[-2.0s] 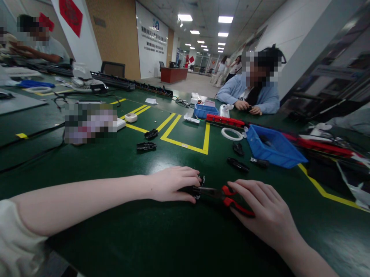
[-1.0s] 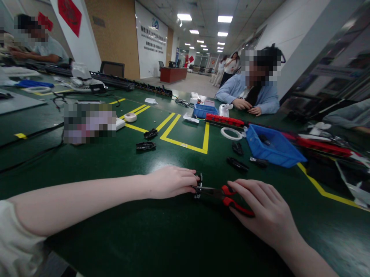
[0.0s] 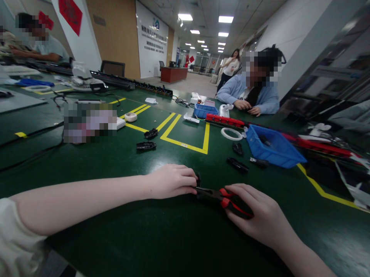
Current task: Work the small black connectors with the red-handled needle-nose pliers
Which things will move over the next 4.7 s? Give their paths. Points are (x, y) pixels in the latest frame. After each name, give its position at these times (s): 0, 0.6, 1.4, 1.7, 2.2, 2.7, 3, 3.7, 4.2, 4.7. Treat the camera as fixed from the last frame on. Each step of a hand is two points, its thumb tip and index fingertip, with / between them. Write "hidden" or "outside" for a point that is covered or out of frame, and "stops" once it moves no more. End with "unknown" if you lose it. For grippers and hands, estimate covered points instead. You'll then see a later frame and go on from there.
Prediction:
small black connector: (195, 184) (194, 184) (193, 184) (193, 184) (195, 183) (192, 183) (189, 186) stops
left hand: (194, 191)/(195, 188) (194, 193)/(194, 188) (192, 192)/(195, 188) (192, 192)/(193, 189) (193, 188)/(193, 188) (195, 191)/(192, 187) (197, 203)/(202, 181) (196, 205)/(205, 171) (195, 206)/(203, 171) (195, 208)/(200, 175)
right hand: (230, 204)/(224, 189) (229, 204)/(225, 188) (228, 204)/(225, 187) (226, 205)/(223, 189) (224, 207)/(220, 192) (222, 208)/(220, 197) (223, 211)/(220, 199) (228, 207)/(224, 190) (227, 210)/(221, 192) (227, 212)/(218, 194)

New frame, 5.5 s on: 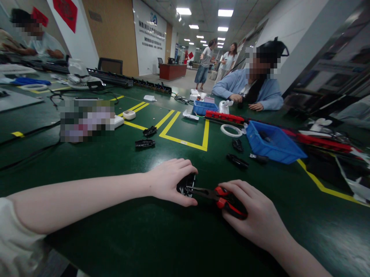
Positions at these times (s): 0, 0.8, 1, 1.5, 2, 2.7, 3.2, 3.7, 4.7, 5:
right hand: (227, 206)/(219, 187) (223, 211)/(216, 193) (222, 211)/(215, 193) (223, 212)/(215, 194) (222, 211)/(215, 194) (223, 209)/(216, 190) (222, 210)/(215, 193) (222, 209)/(215, 192) stops

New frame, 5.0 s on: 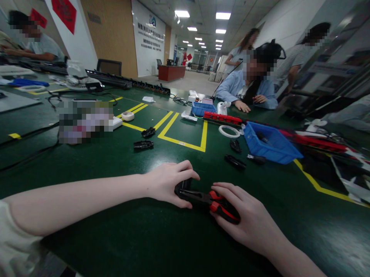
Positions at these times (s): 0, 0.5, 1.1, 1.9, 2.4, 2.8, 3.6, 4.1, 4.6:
red-handled needle-nose pliers: (211, 200) (211, 201) (211, 201) (214, 198) (214, 196) (212, 196) (217, 191) stops
small black connector: (183, 189) (183, 190) (182, 190) (183, 189) (184, 187) (184, 185) stops
left hand: (191, 208)/(198, 179) (191, 212)/(197, 183) (192, 213)/(199, 180) (193, 207)/(203, 178) (193, 206)/(200, 178) (193, 205)/(199, 175) (193, 195)/(189, 177) (194, 195)/(189, 181) (191, 192)/(191, 179)
right hand: (218, 210)/(211, 190) (218, 211)/(210, 192) (219, 210)/(211, 188) (224, 202)/(216, 183) (223, 200)/(217, 181) (221, 202)/(216, 185) (224, 199)/(220, 183) stops

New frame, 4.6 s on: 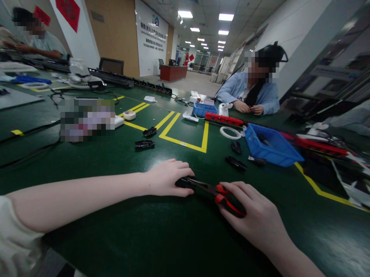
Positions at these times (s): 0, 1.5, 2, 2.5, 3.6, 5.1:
left hand: (192, 193)/(192, 180) (187, 190)/(197, 180) (191, 193)/(196, 185) (192, 195)/(194, 186) (190, 199)/(197, 190) (190, 192)/(192, 182)

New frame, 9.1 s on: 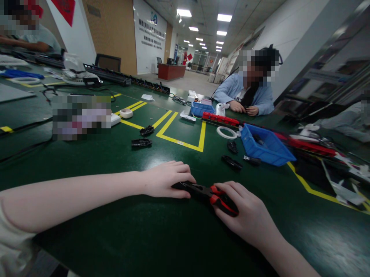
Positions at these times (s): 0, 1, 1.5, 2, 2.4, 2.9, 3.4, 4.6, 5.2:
red-handled needle-nose pliers: (212, 194) (211, 193) (211, 193) (211, 193) (212, 193) (212, 193) (212, 193) (217, 186) (214, 188)
small black connector: (181, 185) (181, 186) (181, 186) (181, 186) (181, 186) (181, 185) (181, 185) (182, 178) (180, 177)
left hand: (189, 196)/(194, 185) (186, 195)/(194, 185) (190, 197)/(191, 186) (188, 197)/(192, 186) (190, 196)/(191, 186) (190, 194)/(192, 186) (188, 196)/(193, 184) (180, 185)/(200, 171) (190, 189)/(192, 152)

